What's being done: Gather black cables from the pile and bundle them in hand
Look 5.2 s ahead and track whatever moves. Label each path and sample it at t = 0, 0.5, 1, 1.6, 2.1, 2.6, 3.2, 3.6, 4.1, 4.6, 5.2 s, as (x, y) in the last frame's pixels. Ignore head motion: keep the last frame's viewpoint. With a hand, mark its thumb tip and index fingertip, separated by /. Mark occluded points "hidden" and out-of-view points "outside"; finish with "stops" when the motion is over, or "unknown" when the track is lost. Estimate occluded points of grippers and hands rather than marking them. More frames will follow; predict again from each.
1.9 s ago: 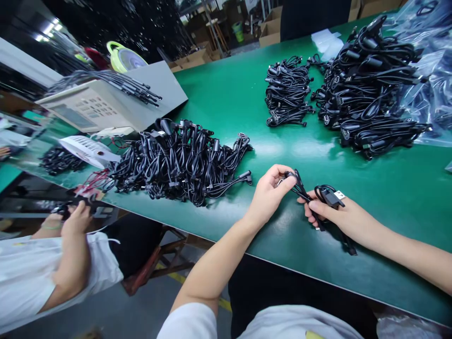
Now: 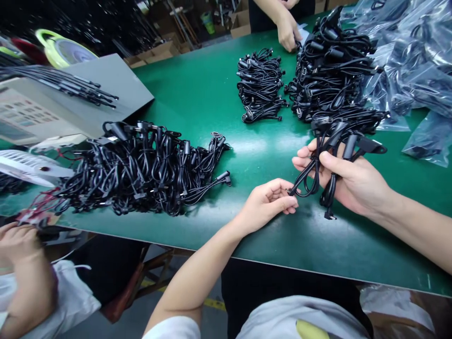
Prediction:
bunch of black cables: (331, 165) (328, 164) (321, 178) (315, 198) (313, 197) (309, 190) (308, 187) (311, 194) (309, 190) (329, 163) (328, 164)
coiled black cable: (207, 187) (207, 187) (207, 187) (272, 180) (288, 184) (290, 182) (291, 181) (290, 180) (290, 181) hidden hidden
left hand: (299, 198)/(296, 193) (288, 192)/(289, 185) (270, 189)/(272, 178) (285, 184)/(276, 169) (277, 166)/(275, 166) (286, 175)/(280, 166) (286, 174)/(276, 164) (272, 166)/(283, 158) (271, 164)/(286, 157) (309, 201)/(304, 187) (317, 204)/(305, 194)
right hand: (318, 152)/(311, 146) (318, 161)/(314, 153) (299, 178)/(303, 172) (293, 199)/(295, 194) (292, 201)/(296, 203) (293, 190)/(295, 193) (289, 192)/(299, 190) (291, 199)/(300, 199) (288, 195)/(296, 191) (318, 148)/(313, 149) (320, 149)/(313, 149)

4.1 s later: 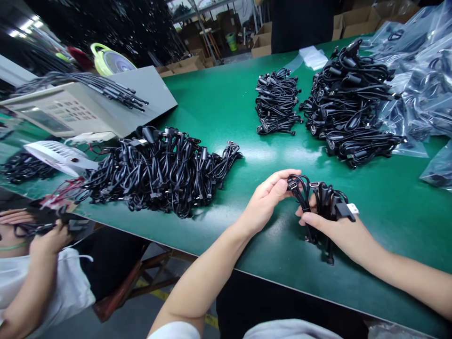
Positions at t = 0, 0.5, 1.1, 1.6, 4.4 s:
bunch of black cables: (322, 209) (344, 184) (343, 185) (341, 184) (343, 192)
left hand: (285, 179)/(300, 173) (321, 221)/(316, 205) (329, 225)/(316, 212) (329, 227)/(316, 213) outside
right hand: (299, 211)/(307, 208) (334, 168)/(328, 168) (336, 169)/(329, 168) (336, 167)/(332, 169) (326, 193)/(329, 192)

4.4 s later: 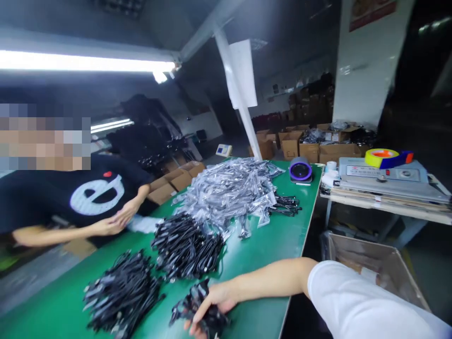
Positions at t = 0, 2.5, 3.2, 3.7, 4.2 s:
left hand: (228, 281)/(222, 270) outside outside outside outside
right hand: (192, 324)/(189, 325) outside outside outside outside

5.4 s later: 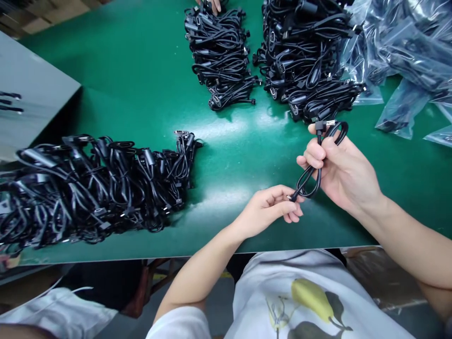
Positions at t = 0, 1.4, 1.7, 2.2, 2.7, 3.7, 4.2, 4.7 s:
bunch of black cables: (319, 158) (296, 191) (302, 190) (300, 192) (297, 196) (300, 198) (302, 198) (302, 189)
coiled black cable: hidden hidden (212, 144) (262, 169) (263, 173) (275, 185) (276, 185) (276, 168)
left hand: (301, 205)/(302, 203) (204, 160)/(191, 146) (216, 155)/(209, 152) (266, 178)/(260, 167) (259, 173)/(242, 168) (257, 178)/(260, 175) (264, 181)/(268, 176) (254, 182)/(250, 153)
right hand: (319, 132)/(315, 139) (273, 190)/(275, 189) (278, 179)/(272, 183) (274, 188)/(273, 193) (274, 188)/(273, 197) (273, 197)/(277, 209) (275, 198)/(280, 211) (277, 189)/(268, 191)

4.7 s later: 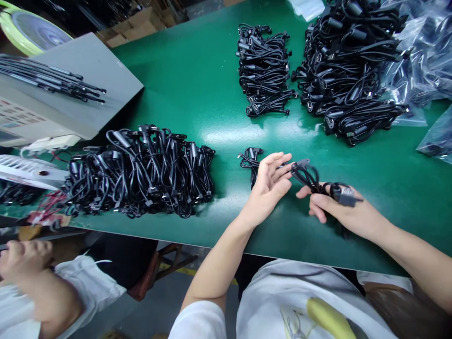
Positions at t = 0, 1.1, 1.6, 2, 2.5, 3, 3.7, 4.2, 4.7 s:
bunch of black cables: (335, 201) (334, 217) (335, 217) (355, 184) (358, 181) (352, 177) (353, 190) (342, 199) (333, 207)
coiled black cable: (266, 164) (266, 164) (266, 164) (266, 164) (266, 164) (266, 164) (270, 165) (282, 175) (300, 191)
left hand: (293, 185)/(288, 157) (310, 200)/(318, 196) (307, 197)/(314, 193) (319, 209)/(317, 181) (334, 227)/(323, 195) (321, 202)/(316, 193) (280, 169)/(273, 156) unknown
right hand: (309, 196)/(296, 197) (311, 222)/(297, 228) (309, 217)/(294, 219) (338, 170)/(332, 154) (347, 167)/(348, 148) (341, 162)/(339, 147) (326, 186)/(327, 180) unknown

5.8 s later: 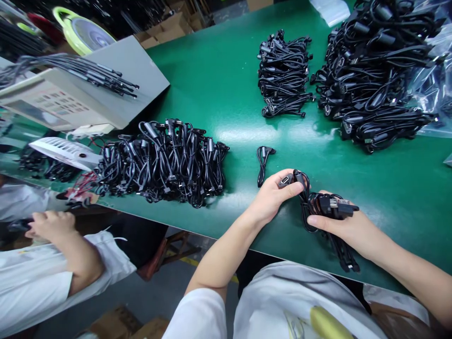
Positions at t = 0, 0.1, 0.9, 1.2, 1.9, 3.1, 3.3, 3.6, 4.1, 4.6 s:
bunch of black cables: (332, 221) (332, 221) (330, 215) (329, 216) (368, 185) (360, 180) (334, 185) (283, 89) hidden hidden
coiled black cable: (302, 193) (302, 193) (312, 207) (311, 207) (351, 173) hidden hidden hidden hidden hidden
coiled black cable: (263, 165) (263, 165) (263, 165) (263, 165) (263, 165) (263, 165) (264, 155) (263, 153) (263, 160) (302, 188)
left hand: (307, 185)/(305, 184) (307, 185)/(305, 184) (316, 193)/(309, 189) (313, 191)/(309, 182) (332, 213)/(321, 197) (306, 184)/(298, 175) (267, 167)/(261, 149) (261, 167)/(264, 150) (264, 151)/(267, 150) (307, 180)/(301, 169)
right hand: (307, 216)/(315, 215) (307, 216)/(314, 216) (312, 208)/(303, 199) (312, 207)/(304, 201) (345, 174)/(347, 169) (343, 174)/(345, 166) (320, 186)/(319, 176) (269, 108)/(277, 93) unknown

